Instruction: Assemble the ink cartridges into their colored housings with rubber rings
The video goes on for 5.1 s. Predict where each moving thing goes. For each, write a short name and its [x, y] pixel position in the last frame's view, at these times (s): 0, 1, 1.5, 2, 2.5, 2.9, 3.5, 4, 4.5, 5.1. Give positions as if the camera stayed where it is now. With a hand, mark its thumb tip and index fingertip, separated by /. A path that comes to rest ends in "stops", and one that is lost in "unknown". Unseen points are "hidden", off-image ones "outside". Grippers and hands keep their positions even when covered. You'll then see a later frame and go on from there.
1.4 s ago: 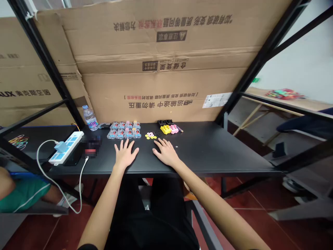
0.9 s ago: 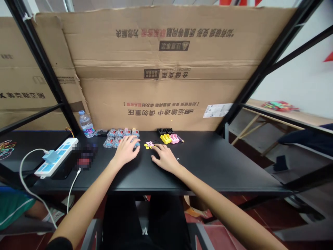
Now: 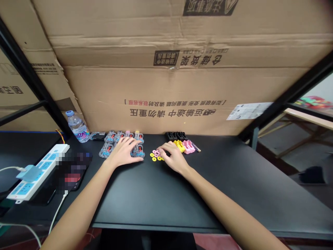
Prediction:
clear cartridge with yellow cap: [138, 151] [143, 154] [149, 155] [146, 155] [147, 157] [147, 157] [146, 155] [143, 159] [144, 159] [141, 157]
left hand: [142, 159]/[142, 143] [142, 165]/[146, 143] [150, 158]/[151, 143] [149, 149]/[143, 152] [150, 150]/[144, 154] [150, 150]/[144, 153] [148, 148]/[146, 143] [144, 153]/[144, 151] [149, 162]/[147, 159] [146, 157]/[145, 156]
right hand: [159, 149]/[157, 153] [155, 152]/[152, 152] [153, 153]/[152, 155] [148, 166]/[148, 151] [148, 167]/[146, 154] [149, 166]/[146, 153] [148, 165]/[146, 150] [149, 167]/[147, 164] [171, 142]/[169, 143] [174, 141]/[174, 144]

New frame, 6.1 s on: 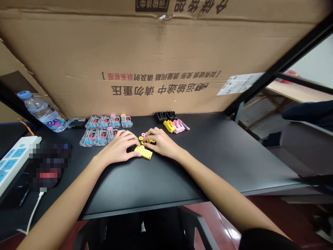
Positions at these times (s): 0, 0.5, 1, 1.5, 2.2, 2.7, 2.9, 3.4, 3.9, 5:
yellow plastic housing: [144, 152] [144, 153] [144, 152] [143, 152] [144, 152] [144, 153] [144, 153] [145, 152] [145, 153] [144, 145]
right hand: [144, 144]/[142, 144] [144, 147]/[143, 146] [141, 147]/[140, 147] [141, 147]/[141, 143] [141, 146]/[140, 146] [141, 146]/[143, 148] [141, 147]/[140, 145] [141, 148]/[142, 143] [153, 128]/[153, 131] [144, 150]/[143, 143]

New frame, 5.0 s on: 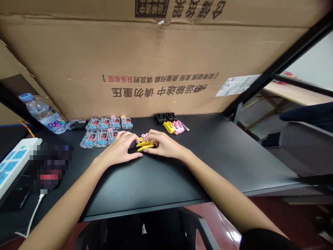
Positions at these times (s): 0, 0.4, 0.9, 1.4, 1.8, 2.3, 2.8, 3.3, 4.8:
yellow plastic housing: [145, 146] [143, 147] [143, 148] [139, 143] [139, 142] [141, 145] [141, 145] [141, 144] [142, 153]
left hand: [141, 154]/[138, 145] [141, 151]/[140, 146] [141, 152]/[144, 148] [133, 143]/[141, 140] [133, 139]/[138, 140] [137, 141]/[142, 144] [137, 142]/[142, 144] [136, 140]/[140, 140] [129, 136]/[132, 137]
right hand: [145, 151]/[143, 144] [147, 141]/[149, 139] [149, 145]/[147, 146] [149, 148]/[147, 151] [147, 142]/[144, 142] [142, 142]/[143, 141] [143, 142]/[145, 136] [143, 139]/[143, 138] [140, 149]/[137, 148]

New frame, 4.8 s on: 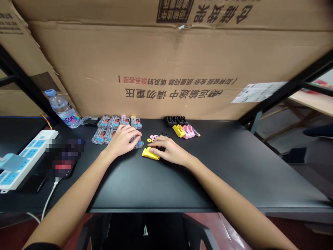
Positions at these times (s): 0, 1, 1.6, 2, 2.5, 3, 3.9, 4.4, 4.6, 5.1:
yellow plastic housing: [151, 154] [154, 151] [154, 149] [152, 149] [152, 151] [151, 150] [152, 149] [150, 147] [152, 145] [153, 144]
left hand: [139, 136]/[141, 137] [144, 148]/[144, 145] [146, 153]/[147, 147] [147, 153]/[145, 148] [147, 152]/[143, 146] [140, 149]/[142, 133] [140, 149]/[143, 135] [147, 149]/[151, 142] [147, 146]/[149, 144] [142, 144]/[143, 136]
right hand: [149, 150]/[146, 148] [154, 154]/[150, 149] [152, 153]/[150, 149] [149, 155]/[149, 149] [161, 133]/[156, 135] [150, 151]/[150, 144] [152, 153]/[152, 148] [152, 151]/[150, 145] [153, 150]/[152, 145] [154, 149]/[152, 141]

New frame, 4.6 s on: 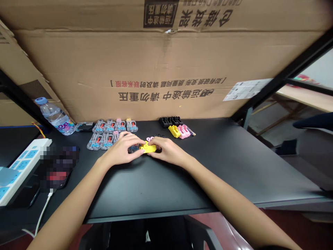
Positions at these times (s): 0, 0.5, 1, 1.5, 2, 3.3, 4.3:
left hand: [143, 150]/[145, 147] [138, 147]/[139, 139] [138, 159]/[140, 138] [139, 159]/[139, 138] [138, 156]/[140, 140] [140, 157]/[142, 139] [136, 145]/[137, 142]
right hand: [150, 152]/[149, 148] [151, 151]/[149, 144] [150, 154]/[147, 148] [150, 155]/[146, 148] [150, 155]/[155, 152] [147, 156]/[148, 152] [162, 137]/[156, 139]

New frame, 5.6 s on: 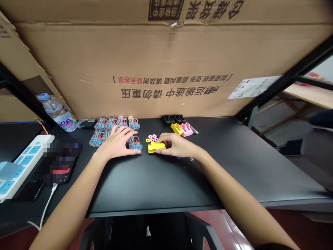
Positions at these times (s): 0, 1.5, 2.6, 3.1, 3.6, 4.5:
clear cartridge with yellow cap: [134, 143] [140, 149] [141, 139] [142, 132] [143, 130] [147, 128]
yellow plastic housing: [156, 147] [152, 148] [153, 141] [152, 135] [153, 131] [150, 134]
left hand: [140, 153]/[138, 134] [146, 160]/[152, 139] [146, 146]/[146, 135] [143, 135]/[140, 139] [142, 132]/[141, 135] [146, 137]/[145, 136]
right hand: [156, 152]/[155, 148] [150, 154]/[147, 145] [150, 144]/[145, 139] [152, 135]/[149, 138] [155, 131]/[154, 137] [148, 140]/[148, 143]

